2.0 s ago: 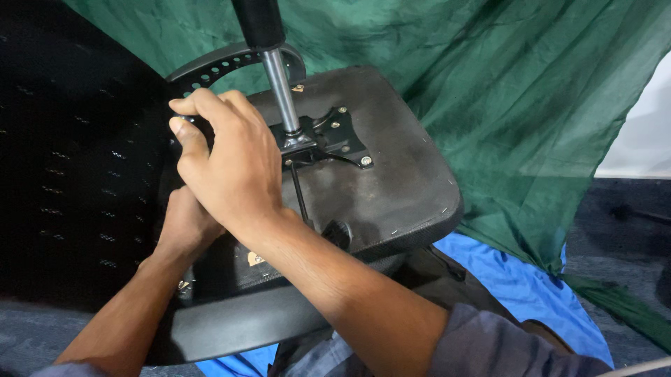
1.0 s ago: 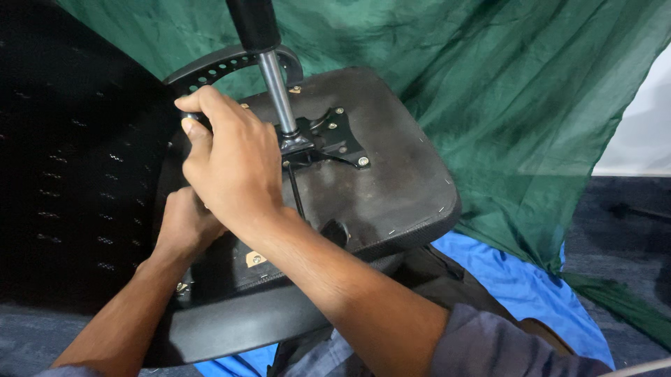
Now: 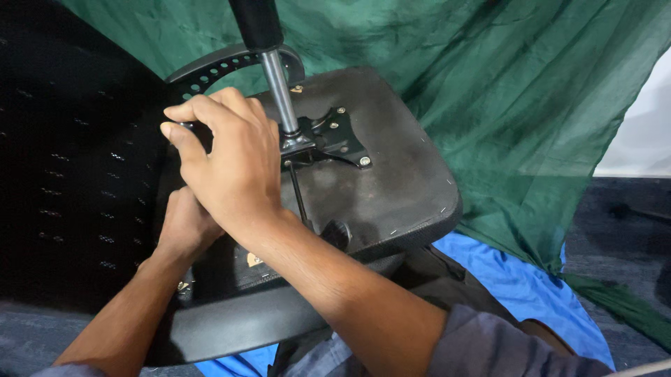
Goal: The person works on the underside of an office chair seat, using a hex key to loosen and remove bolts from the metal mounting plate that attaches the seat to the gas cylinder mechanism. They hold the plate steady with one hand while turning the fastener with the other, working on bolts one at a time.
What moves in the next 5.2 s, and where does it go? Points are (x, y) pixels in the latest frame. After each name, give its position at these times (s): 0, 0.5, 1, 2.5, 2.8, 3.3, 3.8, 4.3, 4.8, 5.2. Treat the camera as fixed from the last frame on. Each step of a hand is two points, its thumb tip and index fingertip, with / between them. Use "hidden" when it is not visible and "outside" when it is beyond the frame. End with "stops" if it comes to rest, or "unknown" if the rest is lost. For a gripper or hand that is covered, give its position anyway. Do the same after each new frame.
black-handled screwdriver: (202, 137) (199, 136) (200, 131) (196, 133) (198, 132) (199, 127) (198, 124) (199, 122) (197, 124) (202, 127)
left hand: (234, 209)/(227, 200) (238, 205)/(235, 189) (243, 199)/(237, 184) (234, 199)/(230, 193) (241, 189)/(234, 178) (239, 199)/(234, 191) (241, 199)/(234, 187) (241, 213)/(232, 198) (240, 210)/(229, 202) (244, 211)/(234, 203)
right hand: (166, 127)/(169, 112) (165, 128)/(179, 109) (182, 128)/(177, 106) (166, 126)/(162, 107) (171, 124)/(172, 107) (179, 125)/(173, 107) (174, 115)/(169, 99) (175, 118)/(172, 95) (178, 119)/(168, 102) (172, 127)/(175, 117)

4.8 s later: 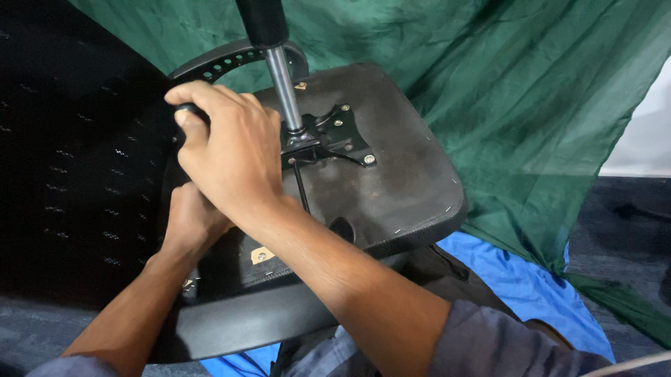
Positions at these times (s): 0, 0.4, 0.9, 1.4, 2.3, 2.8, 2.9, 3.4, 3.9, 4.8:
left hand: (242, 206)/(230, 198) (246, 207)/(235, 199) (247, 197)/(238, 182) (245, 203)/(236, 190) (244, 207)/(229, 198) (240, 212)/(231, 206) (242, 211)/(232, 209) (245, 207)/(232, 203) (246, 210)/(235, 199) (244, 203)/(235, 197)
right hand: (181, 114)/(171, 96) (174, 121)/(178, 111) (164, 117)/(177, 103) (159, 122)/(169, 109) (178, 115)/(174, 90) (177, 111)/(173, 93) (189, 113)/(186, 95) (175, 115)/(172, 88) (170, 122)/(174, 106) (180, 109)/(187, 99)

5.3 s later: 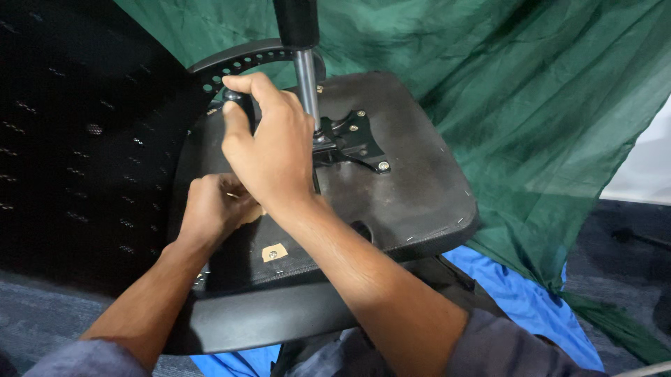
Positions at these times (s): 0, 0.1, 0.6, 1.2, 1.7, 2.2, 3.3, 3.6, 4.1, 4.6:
black-handled screwdriver: (244, 111) (243, 115) (241, 115) (244, 111) (242, 109) (240, 112) (233, 119) (247, 119) (241, 123) (242, 132)
right hand: (228, 104)/(226, 81) (214, 102)/(227, 91) (218, 105)/(217, 88) (215, 105)/(223, 91) (218, 106)/(222, 86) (210, 104)/(217, 95) (199, 110)/(211, 102) (227, 109)/(224, 94) (214, 113)/(223, 91) (209, 121)/(222, 112)

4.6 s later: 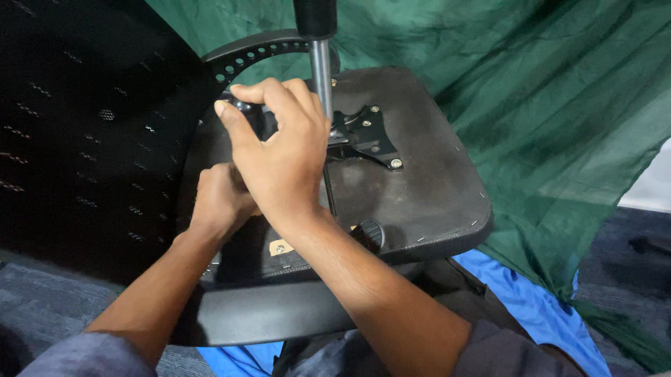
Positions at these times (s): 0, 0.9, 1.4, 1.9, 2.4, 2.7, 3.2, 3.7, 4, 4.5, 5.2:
black-handled screwdriver: (257, 121) (256, 107) (252, 106) (247, 107) (247, 109) (245, 110) (252, 108) (246, 107) (245, 114) (236, 121) (239, 117)
left hand: (266, 194)/(254, 189) (268, 193)/(260, 184) (266, 196)/(252, 192) (270, 189)/(256, 178) (267, 192)/(254, 183) (266, 193)/(254, 183) (265, 199)/(252, 186) (267, 193)/(251, 181) (268, 193)/(253, 182) (269, 178)/(263, 168) (261, 183)/(252, 179)
right hand: (224, 108)/(237, 100) (233, 91)/(236, 76) (234, 99)/(226, 77) (219, 93)/(219, 71) (219, 98)/(220, 83) (214, 98)/(224, 84) (228, 96)/(223, 75) (224, 102)/(222, 80) (207, 96)/(221, 90) (199, 113)/(215, 101) (202, 108)/(211, 95)

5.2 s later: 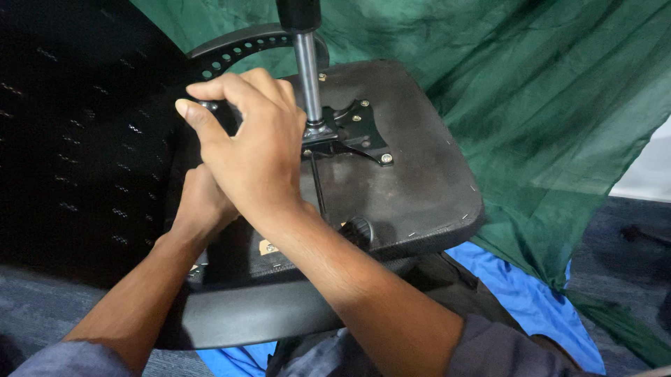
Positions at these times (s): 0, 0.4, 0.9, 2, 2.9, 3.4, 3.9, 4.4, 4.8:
left hand: (253, 185)/(244, 182) (257, 186)/(243, 180) (254, 180)/(246, 170) (256, 176)/(250, 162) (257, 177)/(252, 166) (255, 183)/(249, 171) (258, 194)/(248, 185) (261, 196)/(251, 184) (259, 185)/(250, 173)
right hand: (186, 111)/(195, 97) (196, 100)/(201, 87) (208, 107)/(205, 85) (190, 114)/(189, 85) (195, 108)/(197, 85) (196, 110)/(193, 85) (192, 109)/(204, 95) (196, 112)/(214, 101) (204, 108)/(211, 90)

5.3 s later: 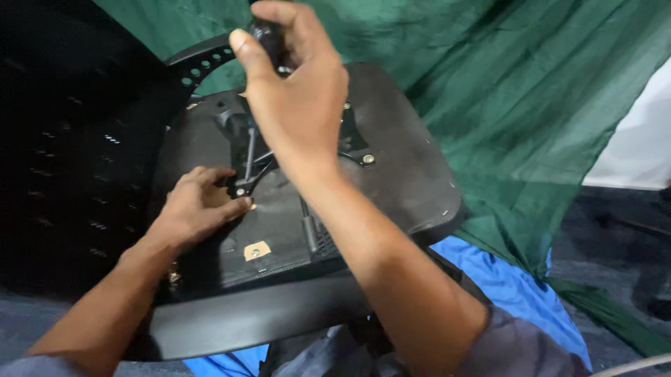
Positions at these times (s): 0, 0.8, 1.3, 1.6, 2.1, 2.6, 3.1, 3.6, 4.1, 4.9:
black-handled screwdriver: (260, 89) (352, 91) (334, 109) (326, 126) (326, 136) (331, 137) (332, 142) (336, 140) (328, 147) (331, 137)
black office chair: (294, 186) (259, 189) stops
left hand: (248, 205)/(229, 173) (218, 179)/(206, 157) (337, 206)/(340, 178) (338, 206)/(340, 195) (344, 207)/(335, 206) (348, 207)/(343, 203) (351, 207)/(347, 197) (354, 196)/(348, 203) (350, 205)/(345, 202) (350, 206)/(343, 206)
right hand: (244, 43)/(261, 17) (353, 21)/(366, 2) (316, 62)/(322, 31) (300, 84)/(303, 53) (300, 105)/(302, 78) (317, 79)/(322, 67) (309, 85)/(323, 81) (309, 80)/(313, 71) (288, 95)/(300, 84) (309, 83)/(321, 72)

